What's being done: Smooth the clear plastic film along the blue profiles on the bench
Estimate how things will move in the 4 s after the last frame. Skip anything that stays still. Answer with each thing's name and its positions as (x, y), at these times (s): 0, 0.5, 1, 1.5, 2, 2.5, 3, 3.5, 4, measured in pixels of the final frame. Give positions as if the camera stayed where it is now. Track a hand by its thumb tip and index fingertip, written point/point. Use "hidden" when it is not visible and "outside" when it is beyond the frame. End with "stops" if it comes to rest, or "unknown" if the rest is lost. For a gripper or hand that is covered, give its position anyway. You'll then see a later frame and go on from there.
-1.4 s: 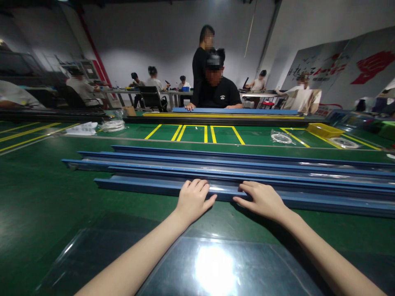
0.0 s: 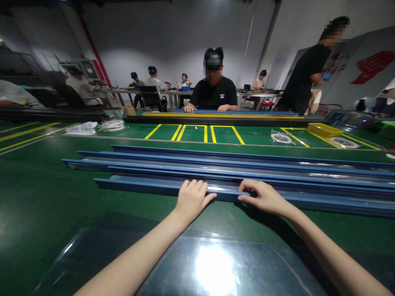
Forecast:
long blue channel profile with clear film: (259, 192) (259, 192) (259, 192) (259, 192) (257, 191) (264, 190) (270, 194) stops
right hand: (238, 197)/(241, 196) (237, 199)/(237, 195) (238, 199)/(233, 193) (238, 199)/(236, 196) (243, 197)/(246, 201) (267, 198)/(269, 201) (257, 198)/(255, 195) (237, 196)/(239, 193) (237, 197)/(238, 193)

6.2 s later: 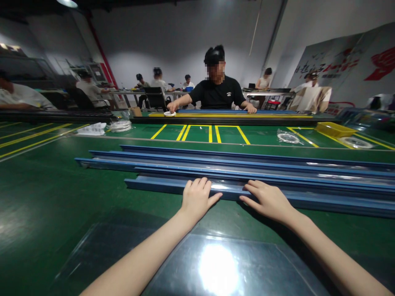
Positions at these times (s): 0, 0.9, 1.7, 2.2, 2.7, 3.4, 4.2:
long blue channel profile with clear film: (278, 195) (278, 195) (278, 195) (278, 195) (278, 195) (283, 195) (306, 200)
left hand: (221, 194)/(211, 188) (221, 194)/(211, 188) (221, 193)/(212, 188) (220, 194)/(211, 188) (220, 193)/(209, 190) (216, 190)/(211, 191) (220, 197)/(216, 194)
right hand: (243, 197)/(245, 195) (242, 197)/(245, 195) (242, 197)/(237, 183) (242, 196)/(237, 183) (243, 199)/(240, 190) (228, 193)/(228, 195) (253, 198)/(253, 202)

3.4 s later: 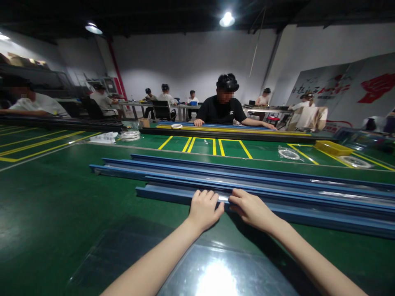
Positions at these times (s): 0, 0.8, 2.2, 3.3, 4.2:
long blue channel profile with clear film: (285, 209) (307, 215) (283, 207) stops
left hand: (221, 202)/(216, 203) (225, 209)/(221, 205) (192, 203)/(183, 199) (192, 203)/(187, 195) (192, 204)/(187, 196)
right hand: (232, 205)/(232, 208) (257, 211)/(256, 216) (210, 202)/(215, 205) (205, 207)/(205, 203) (205, 208)/(206, 203)

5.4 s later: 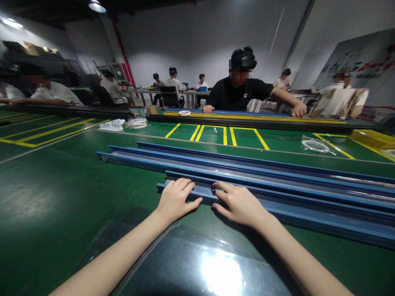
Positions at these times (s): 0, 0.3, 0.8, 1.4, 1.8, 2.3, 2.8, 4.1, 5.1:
left hand: (199, 198)/(196, 186) (199, 197)/(196, 185) (200, 198)/(196, 187) (200, 198)/(196, 187) (200, 197)/(195, 187) (198, 196)/(193, 186) (186, 183)/(186, 185) (185, 183)/(183, 188) (186, 183)/(183, 189)

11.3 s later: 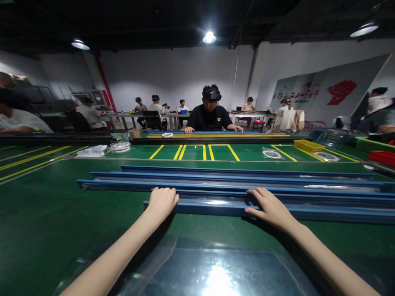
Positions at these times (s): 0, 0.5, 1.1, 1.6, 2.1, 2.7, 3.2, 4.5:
long blue channel profile with clear film: (300, 207) (306, 208) (277, 211) (238, 208) (229, 205) (229, 196) (229, 190) (227, 193)
left hand: (176, 193)/(172, 198) (219, 197)/(216, 196) (201, 196)/(199, 199) (173, 195)/(174, 196) (172, 190)/(174, 187) (173, 183)/(173, 184) (172, 178)/(172, 179) (216, 166)/(213, 161)
right hand: (246, 209)/(246, 194) (241, 209)/(244, 195) (204, 213)/(209, 196) (266, 201)/(263, 199) (260, 196)/(257, 188) (256, 191)/(255, 188) (251, 181)/(251, 183) (230, 167)/(229, 162)

